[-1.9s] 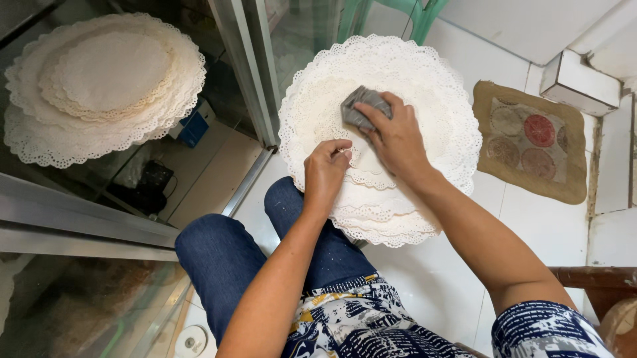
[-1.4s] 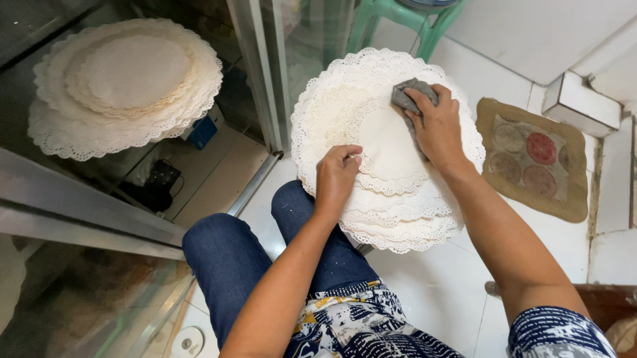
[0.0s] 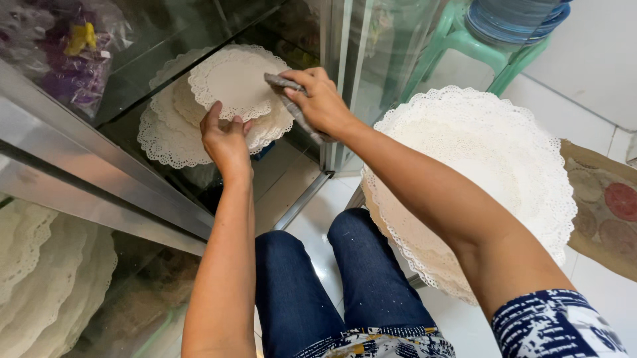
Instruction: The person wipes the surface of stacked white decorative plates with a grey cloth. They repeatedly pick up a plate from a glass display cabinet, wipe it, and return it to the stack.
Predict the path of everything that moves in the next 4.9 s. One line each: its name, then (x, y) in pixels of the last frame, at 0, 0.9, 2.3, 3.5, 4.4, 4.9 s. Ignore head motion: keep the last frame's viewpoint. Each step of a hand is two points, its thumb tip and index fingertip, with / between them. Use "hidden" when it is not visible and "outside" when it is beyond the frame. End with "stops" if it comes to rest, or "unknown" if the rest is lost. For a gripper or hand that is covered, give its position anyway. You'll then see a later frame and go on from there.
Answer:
grey cloth: (289, 94) (308, 114) (471, 164) (497, 148) (484, 136) (459, 170)
small white paper doily: (482, 189) (482, 189) (482, 189) (482, 189) (472, 185) (467, 190)
left hand: (236, 118)/(222, 103) (233, 133)/(188, 111) (451, 219)/(451, 191) (451, 193)/(450, 162) (431, 192)/(434, 170) (430, 193)/(426, 173)
right hand: (290, 90)/(281, 74) (310, 115)/(294, 97) (477, 158)/(472, 137) (513, 139)/(503, 124) (477, 153)/(478, 131) (452, 185)/(449, 159)

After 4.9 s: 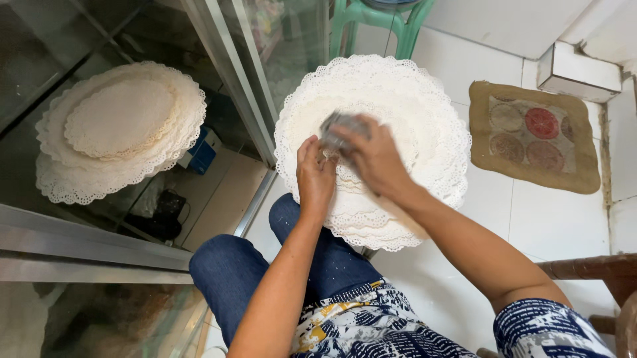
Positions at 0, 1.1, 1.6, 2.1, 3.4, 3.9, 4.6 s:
grey cloth: (340, 131) (327, 125) (354, 92) (353, 67) (151, 108) (173, 105) (360, 113)
small white paper doily: (366, 147) (363, 146) (364, 145) (356, 134) (114, 115) stops
left hand: (334, 159)/(326, 142) (332, 161)/(328, 145) (332, 162)/(333, 149) (324, 152)/(326, 136) (118, 148)/(94, 139) (122, 143)/(86, 126) (321, 170)/(323, 153)
right hand: (340, 146)/(329, 124) (330, 138)/(321, 121) (352, 106)/(348, 89) (361, 67)/(345, 47) (151, 105)/(137, 93) (174, 103)/(155, 90) (365, 104)/(352, 86)

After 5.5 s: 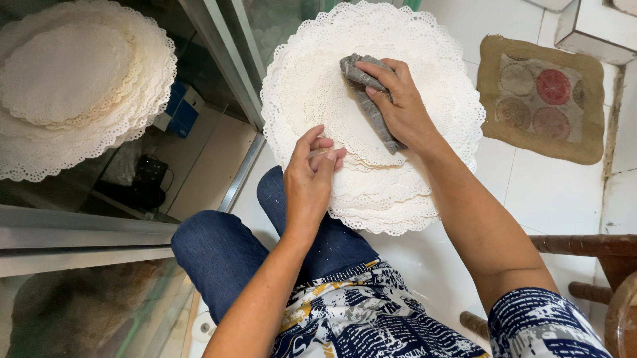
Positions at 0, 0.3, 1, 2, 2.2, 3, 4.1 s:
grey cloth: (364, 86) (365, 85) (331, 106) (339, 121) (351, 104) (357, 106) (393, 56)
small white paper doily: (370, 117) (370, 117) (365, 124) (367, 125) (370, 126) (364, 129) (370, 135)
left hand: (330, 154)/(325, 130) (336, 139)/(327, 116) (338, 148)/(305, 111) (339, 154)/(335, 144) (339, 152)/(339, 135) (341, 152)/(341, 136) (335, 151)/(337, 126)
right hand: (370, 89)/(359, 65) (369, 89)/(358, 66) (334, 127)/(324, 99) (346, 142)/(330, 118) (356, 122)/(340, 98) (359, 127)/(346, 100) (397, 63)/(385, 30)

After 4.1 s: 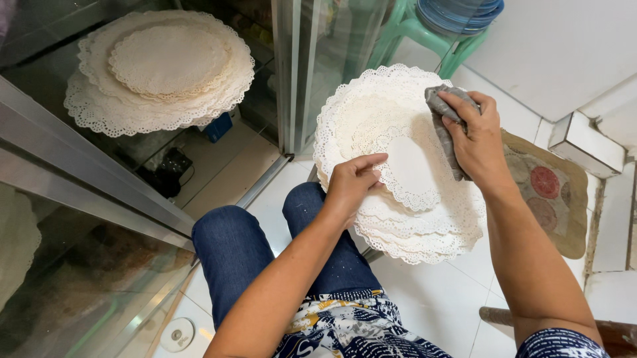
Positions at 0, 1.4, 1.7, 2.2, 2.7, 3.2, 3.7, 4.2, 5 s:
grey cloth: (445, 111) (224, 49) (207, 48) (203, 60) (243, 66) (383, 99) (422, 144) stops
small white paper doily: (410, 168) (182, 53) (169, 61) stops
left hand: (378, 174)/(385, 155) (154, 76)/(138, 44) (136, 83)/(127, 52) (152, 83)/(125, 64) (207, 97)/(188, 71) (344, 153)/(347, 138) (370, 171)/(371, 156) (375, 168)/(371, 148) (393, 157)/(379, 134)
right hand: (446, 117)/(443, 91) (229, 53)/(214, 34) (213, 51)/(201, 33) (206, 67)/(194, 48) (248, 71)/(231, 53) (385, 95)/(373, 69) (427, 136)/(424, 116) stops

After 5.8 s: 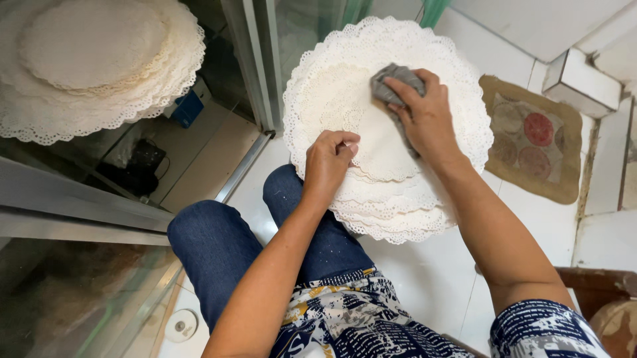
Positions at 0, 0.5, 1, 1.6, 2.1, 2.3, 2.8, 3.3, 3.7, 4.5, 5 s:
grey cloth: (395, 87) (356, 122) (408, 85) (359, 96) (411, 73) (377, 107) (380, 114) (381, 114) (381, 115) (379, 115) (396, 117)
left hand: (353, 148)/(358, 140) (350, 150)/(347, 146) (353, 151)/(354, 147) (349, 150)/(347, 143) (354, 148)/(343, 132) (353, 146)/(341, 130) (339, 134)/(339, 125) (339, 134)/(339, 124) (349, 137)/(350, 129) (367, 137)/(356, 134) (353, 140)/(350, 137)
right hand: (391, 104)/(388, 78) (353, 141)/(347, 118) (404, 102)/(405, 76) (360, 115)/(350, 90) (412, 90)/(406, 63) (378, 120)/(369, 93) (382, 123)/(378, 99) (383, 122)/(378, 98) (382, 123)/(378, 98) (381, 124)/(377, 98) (402, 110)/(402, 85)

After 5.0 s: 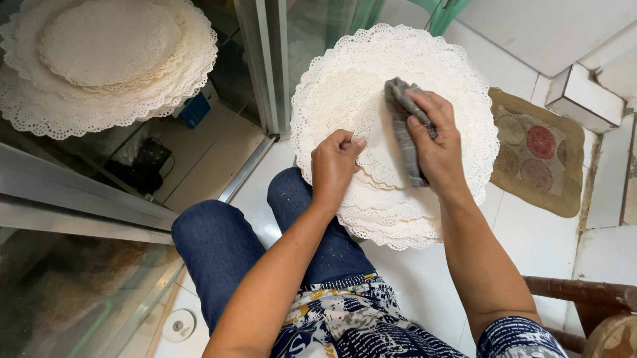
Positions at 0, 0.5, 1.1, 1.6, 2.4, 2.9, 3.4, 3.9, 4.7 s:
grey cloth: (404, 123) (402, 128) (402, 129) (400, 130) (400, 131) (392, 118) (392, 111) (399, 109) (408, 104)
left hand: (360, 144)/(358, 141) (362, 140)/(361, 115) (360, 143)/(350, 120) (363, 143)/(366, 119) (367, 145)/(367, 130) (365, 139)/(357, 151) (360, 142)/(353, 154) stops
right hand: (410, 117)/(411, 92) (408, 118)/(409, 96) (408, 120)/(409, 98) (407, 121)/(408, 100) (407, 121)/(408, 99) (394, 129)/(393, 102) (391, 123)/(385, 102) (398, 120)/(397, 95) (408, 114)/(407, 93)

